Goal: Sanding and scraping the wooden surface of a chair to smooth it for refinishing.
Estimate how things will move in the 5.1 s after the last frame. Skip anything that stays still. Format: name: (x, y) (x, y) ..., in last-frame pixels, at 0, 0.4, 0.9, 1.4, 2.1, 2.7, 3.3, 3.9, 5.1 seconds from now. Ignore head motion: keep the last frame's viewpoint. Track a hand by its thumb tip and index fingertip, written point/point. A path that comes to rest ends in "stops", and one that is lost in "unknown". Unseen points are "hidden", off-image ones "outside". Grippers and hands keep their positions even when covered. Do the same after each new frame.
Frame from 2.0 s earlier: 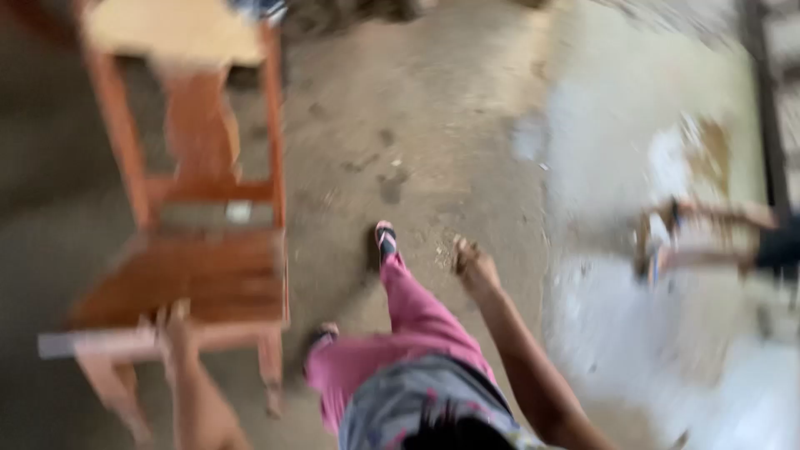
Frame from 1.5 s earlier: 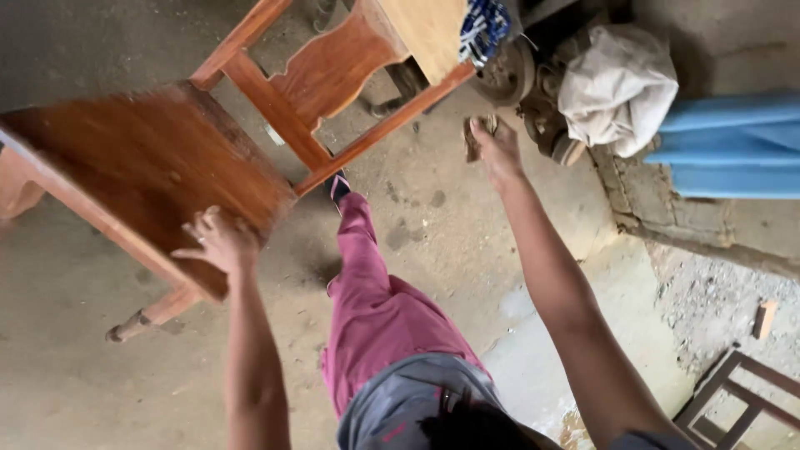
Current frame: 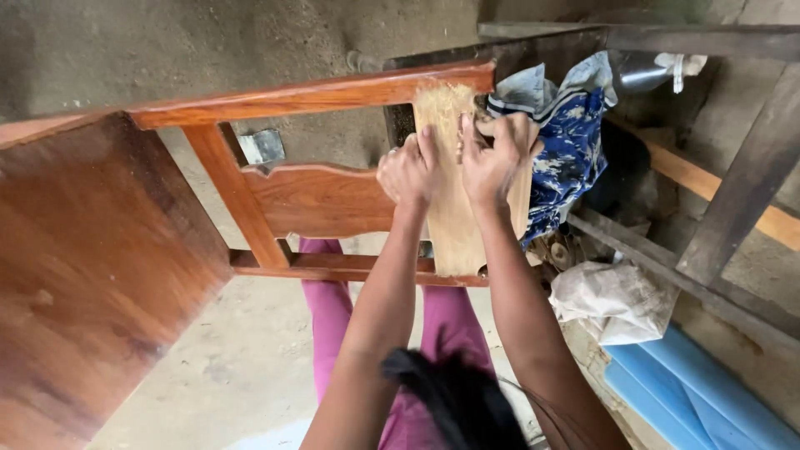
wooden chair: (235, 200) (243, 196) (240, 202) (247, 201) (247, 201) (247, 201) (253, 202) (244, 193) (241, 203)
folded piece of sandpaper: (481, 131) (482, 124) (478, 128) (564, 169) (574, 183) (418, 194) (427, 149) (429, 139) (429, 163)
left hand: (429, 131)/(422, 158) (429, 129)/(418, 154) (427, 137)/(418, 162) (435, 127)/(375, 120) (358, 163)/(326, 157) (427, 184)/(417, 184) (432, 134)/(424, 145) (431, 122)/(421, 143) (425, 152)/(420, 180)
right hand: (463, 117)/(480, 137) (463, 99)/(478, 127) (461, 109)/(478, 133) (568, 153)/(580, 157) (575, 171)/(574, 167) (520, 152)/(544, 134) (486, 151)/(513, 151) (489, 143)/(515, 144) (490, 137)/(515, 126)

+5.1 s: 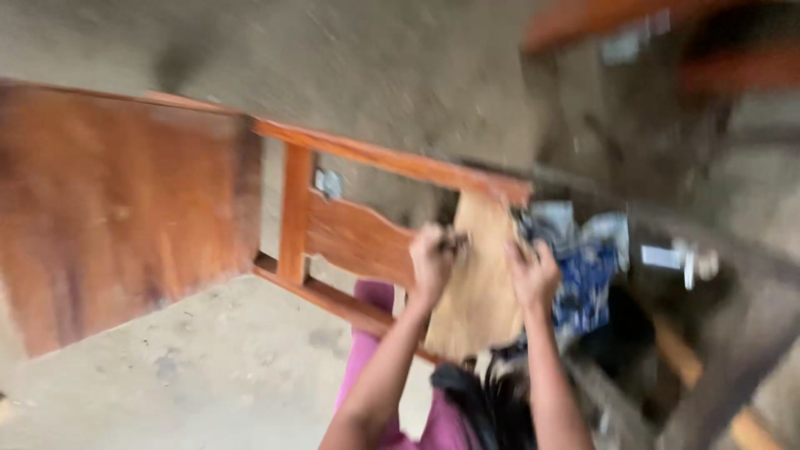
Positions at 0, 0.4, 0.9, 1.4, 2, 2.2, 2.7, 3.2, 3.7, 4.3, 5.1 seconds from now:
wooden chair: (295, 215) (285, 225) (290, 226) (295, 242) (302, 228) (307, 225) (305, 212) (302, 215) (304, 210) stops
folded piece of sandpaper: (454, 244) (455, 241) (460, 260) (466, 246) (465, 248) (458, 238) (458, 228) (462, 219) (459, 218) (464, 212) (475, 230)
left hand: (454, 234)/(442, 253) (462, 232)/(452, 249) (465, 243)/(449, 268) (469, 237)/(460, 255) (471, 237)/(458, 250) (465, 229)/(451, 237) (465, 220)/(454, 230) (467, 206)/(457, 218) (464, 207)/(451, 222) (472, 200)/(460, 211) (484, 218)/(471, 230)
right hand: (509, 247)/(532, 248) (517, 240)/(518, 252) (518, 240)/(513, 244) (525, 246)/(517, 252) (523, 259)/(521, 265) (523, 256)/(522, 262) stops

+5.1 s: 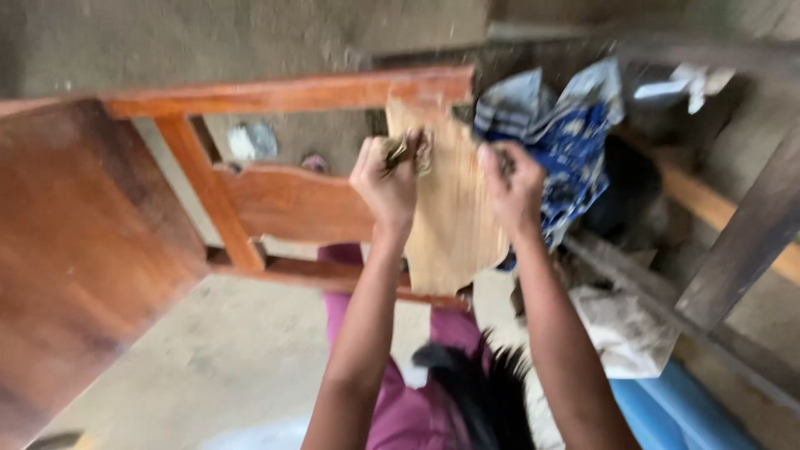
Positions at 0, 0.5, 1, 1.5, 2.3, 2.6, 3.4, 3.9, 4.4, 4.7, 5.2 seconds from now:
folded piece of sandpaper: (411, 150) (412, 142) (410, 143) (402, 138) (403, 139) (423, 137) (426, 134) (424, 132) (423, 126) (423, 136) (416, 138)
left hand: (417, 129)/(405, 152) (414, 125)/(402, 147) (413, 120)/(404, 144) (403, 118)/(395, 142) (408, 127)/(393, 152) (424, 119)/(416, 141) (429, 124)/(415, 143) (423, 123)/(410, 141) (423, 112)/(414, 132) (420, 116)/(414, 144) (413, 117)/(408, 143)

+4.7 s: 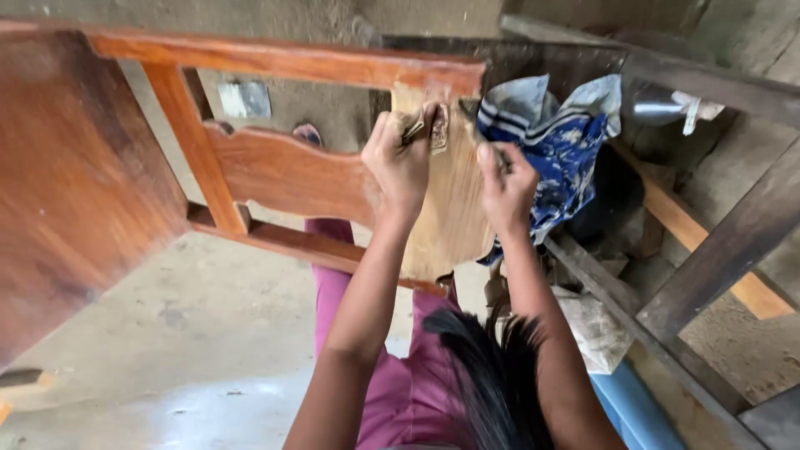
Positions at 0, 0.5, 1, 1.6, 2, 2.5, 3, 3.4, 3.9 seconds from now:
wooden chair: (195, 148) (191, 148) (187, 139) (189, 153) (189, 141) (195, 150) (199, 161) (207, 147) (216, 161)
folded piece of sandpaper: (428, 127) (419, 128) (414, 129) (414, 128) (415, 132) (442, 132) (447, 158) (453, 154) (451, 153)
left hand: (427, 107)/(417, 134) (420, 107)/(411, 132) (418, 114)/(403, 136) (414, 117)/(403, 133) (422, 117)/(403, 141) (448, 126)/(438, 142) (461, 141)/(438, 170) (462, 137)/(445, 167) (459, 135)/(444, 163)
right hand: (485, 149)/(482, 156) (486, 150)/(482, 158) (488, 146)/(487, 151) (485, 153)/(482, 161) (487, 147)/(486, 155) (517, 150)/(483, 154) (504, 157)/(481, 165) (512, 147)/(492, 161) (513, 153)/(496, 175)

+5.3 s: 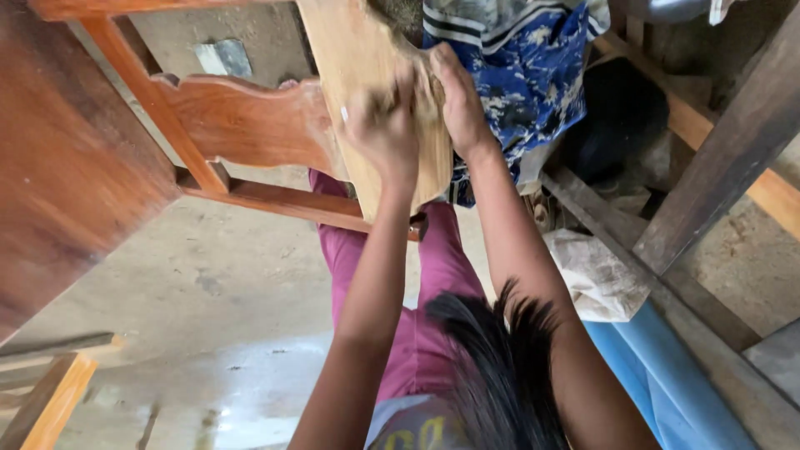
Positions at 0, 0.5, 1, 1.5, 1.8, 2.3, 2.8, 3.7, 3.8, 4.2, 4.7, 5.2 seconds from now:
wooden chair: (158, 108) (153, 110) (154, 110) (162, 120) (138, 112) (138, 112) (121, 107) (92, 106) (92, 106) (92, 106) (103, 95) (105, 98)
folded piece of sandpaper: (410, 93) (425, 121) (427, 127) (425, 95) (429, 163) (427, 125) (415, 104) (443, 185) (449, 215) (453, 122) (428, 111) (423, 117)
left hand: (410, 72)/(398, 115) (429, 99)/(412, 136) (425, 106)/(414, 148) (415, 75)/(405, 118) (434, 138)/(434, 159) (299, 68)/(290, 56) (304, 18)/(326, 38) (419, 195)/(421, 191) (424, 233)/(431, 233) (316, 93)/(295, 75) outside/(298, 14) (312, 9)/(299, 17)
right hand: (437, 58)/(422, 62) (436, 58)/(402, 60) (434, 47)/(408, 56) (443, 54)/(422, 79) (443, 135)/(447, 117) (424, 110)/(437, 108) (414, 84)/(430, 68) (448, 194)/(453, 179) (485, 233)/(479, 202) (427, 109)/(438, 118) (421, 97)/(434, 103) (413, 98)/(425, 98)

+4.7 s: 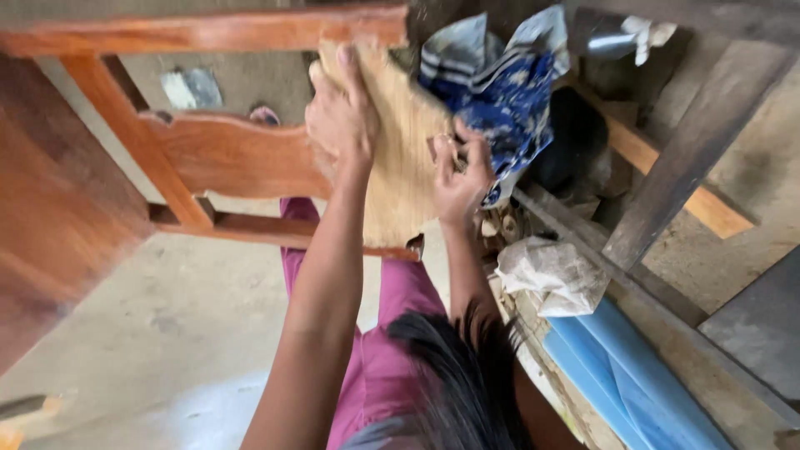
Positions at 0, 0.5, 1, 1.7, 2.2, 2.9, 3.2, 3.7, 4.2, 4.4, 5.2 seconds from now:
wooden chair: (138, 143) (136, 145) (133, 147) (141, 152) (142, 155) (144, 146) (139, 147) (130, 151) (131, 158) (132, 158) (140, 149)
folded piece of sandpaper: (448, 150) (445, 155) (444, 152) (443, 148) (444, 153) (448, 179) (449, 159) (432, 180) (418, 154) (419, 139) (442, 144)
left hand: (345, 55)/(315, 62) (343, 63)/(314, 64) (341, 57)/(315, 61) (341, 64)/(319, 69) (342, 71)/(313, 75) (339, 80)/(332, 115) (339, 81)/(333, 115) (338, 88)/(333, 112) (338, 94)/(338, 125) (338, 96)/(337, 124) (339, 85)/(338, 114)
right hand: (443, 138)/(451, 143) (436, 140)/(446, 139) (442, 138)/(448, 127) (438, 124)/(444, 148) (439, 128)/(445, 148) (443, 153)/(446, 178) (445, 136)/(452, 165) (427, 156)/(434, 176) (416, 132)/(436, 134) (413, 115)/(430, 141) (434, 127)/(453, 150)

